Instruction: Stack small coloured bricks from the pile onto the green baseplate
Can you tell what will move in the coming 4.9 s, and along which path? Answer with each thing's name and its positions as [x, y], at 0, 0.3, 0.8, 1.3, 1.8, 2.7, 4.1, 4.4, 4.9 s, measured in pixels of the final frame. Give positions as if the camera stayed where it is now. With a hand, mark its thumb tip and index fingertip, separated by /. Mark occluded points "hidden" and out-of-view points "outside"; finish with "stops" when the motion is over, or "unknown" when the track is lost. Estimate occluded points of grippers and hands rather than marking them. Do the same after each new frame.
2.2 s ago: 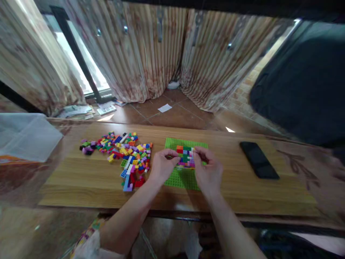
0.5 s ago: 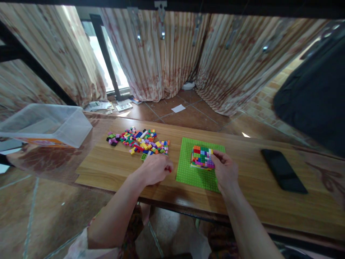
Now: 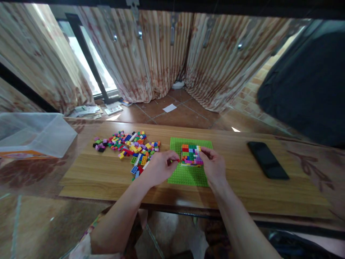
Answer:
left hand: [177, 162]/[180, 165] [182, 160]/[187, 161] [182, 159]/[187, 160] [183, 159]/[186, 161] [182, 160]/[185, 160] [180, 157]/[183, 159] [156, 136]/[155, 140] [149, 136]/[149, 139] [140, 133]/[138, 137]
right hand: [199, 151]/[199, 149] [198, 151]/[197, 149] [198, 151]/[197, 149] [198, 151]/[197, 148] [198, 151]/[197, 148] [198, 152]/[197, 148] [184, 159]/[183, 154] [180, 165]/[176, 161] [153, 182]/[148, 177]

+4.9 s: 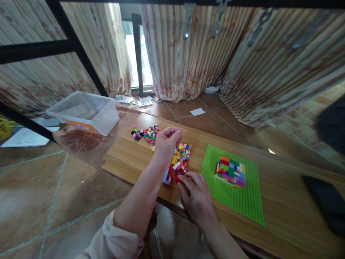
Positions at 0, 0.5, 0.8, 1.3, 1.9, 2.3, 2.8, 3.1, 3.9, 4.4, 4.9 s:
small orange brick: hidden hidden hidden [186, 166] [208, 164] [219, 166] [220, 166] [221, 167] [223, 167] hidden hidden
left hand: [184, 131]/[181, 135] [180, 130]/[179, 132] [178, 129]/[177, 132] [182, 130]/[181, 133] [204, 152]/[204, 155] [220, 165]/[222, 171] [221, 165]/[223, 170] [221, 166]/[223, 170] [224, 167]/[221, 169] [223, 167]/[220, 169] [224, 164]/[221, 171]
right hand: [181, 183]/[177, 177] [184, 177]/[181, 173] [190, 172]/[187, 169] [188, 167]/[185, 166] [208, 168]/[206, 166] [218, 168]/[215, 168] [249, 168]/[246, 169] [253, 168]/[249, 169] [250, 167]/[245, 168] [240, 168]/[244, 163] [245, 169]/[248, 163]

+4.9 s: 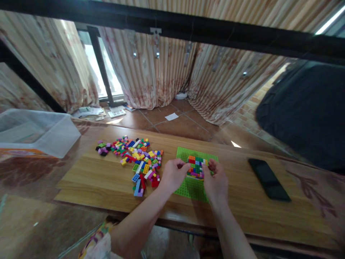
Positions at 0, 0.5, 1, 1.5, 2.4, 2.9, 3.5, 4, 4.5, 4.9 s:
small orange brick: hidden hidden [158, 178] [190, 169] [191, 170] [192, 169] [192, 167] hidden hidden hidden
left hand: [190, 164]/[188, 171] [157, 141]/[159, 149] [159, 144]/[161, 150] [179, 164]/[181, 169] [190, 171]/[189, 177] [190, 171]/[190, 174] [184, 164]/[184, 169] [156, 145]/[157, 148] [149, 143]/[151, 147] [154, 145]/[156, 148]
right hand: [206, 165]/[209, 159] [166, 180]/[162, 180] [160, 181]/[156, 182] [192, 170]/[190, 168] [195, 172]/[192, 169] [205, 172]/[208, 159] [212, 165]/[213, 158] [189, 167]/[197, 158] [178, 177]/[177, 169] [154, 189]/[152, 186]

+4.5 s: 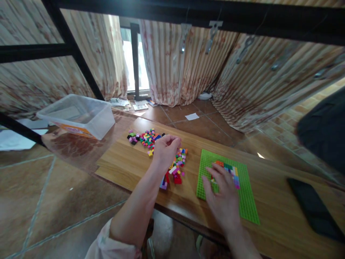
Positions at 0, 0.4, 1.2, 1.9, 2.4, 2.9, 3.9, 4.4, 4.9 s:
red square brick: [178, 180] [176, 182] [247, 166] [224, 162] [221, 163] stops
left hand: [181, 139]/[182, 143] [186, 142]/[186, 145] [206, 162]/[208, 166] [213, 170]/[213, 163] [214, 172]/[217, 161] [215, 172]/[219, 161] [212, 173]/[217, 163] [211, 171]/[215, 160] [213, 175]/[218, 167]
right hand: [204, 178]/[204, 170] [177, 184]/[175, 181] [249, 168]/[248, 165] [229, 163]/[224, 159] [227, 163]/[220, 159] [227, 164]/[218, 159] [226, 172]/[217, 159] [236, 175]/[225, 161] [234, 174]/[224, 163]

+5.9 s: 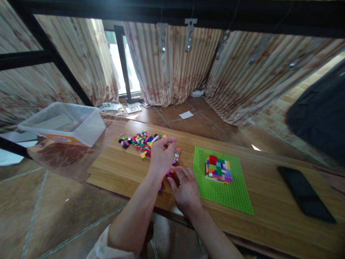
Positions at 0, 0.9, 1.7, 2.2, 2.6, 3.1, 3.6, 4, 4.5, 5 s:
long red brick: hidden [163, 178] [187, 166] [228, 159] [226, 164] [236, 163] [232, 165] stops
left hand: [175, 143]/[179, 140] [171, 140]/[174, 137] [177, 143]/[178, 141] [196, 157]/[199, 157] [203, 168]/[205, 162] [203, 169]/[205, 165] [203, 170]/[205, 167] [203, 170]/[205, 166] [203, 170]/[205, 166] [209, 175]/[212, 167]
right hand: [171, 177]/[170, 170] [163, 184]/[159, 182] [193, 171]/[187, 163] [235, 163]/[229, 159] [231, 169]/[226, 166] [240, 167]/[238, 165] [231, 168]/[229, 161] [229, 166]/[227, 162] stops

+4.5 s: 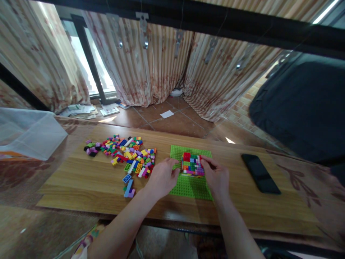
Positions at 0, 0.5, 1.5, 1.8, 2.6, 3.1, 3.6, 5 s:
left hand: [177, 169]/[179, 165] [183, 173]/[186, 164] [183, 174]/[186, 161] [183, 175]/[186, 162] [181, 174]/[186, 162] [168, 157]/[172, 152] [145, 140]/[144, 136] [136, 140]/[137, 136]
right hand: [202, 160]/[200, 157] [201, 160]/[201, 157] [202, 160]/[199, 157] [202, 160]/[199, 157] [201, 160]/[197, 157] [220, 157]/[214, 153] [167, 177]/[161, 176] [136, 195]/[136, 188]

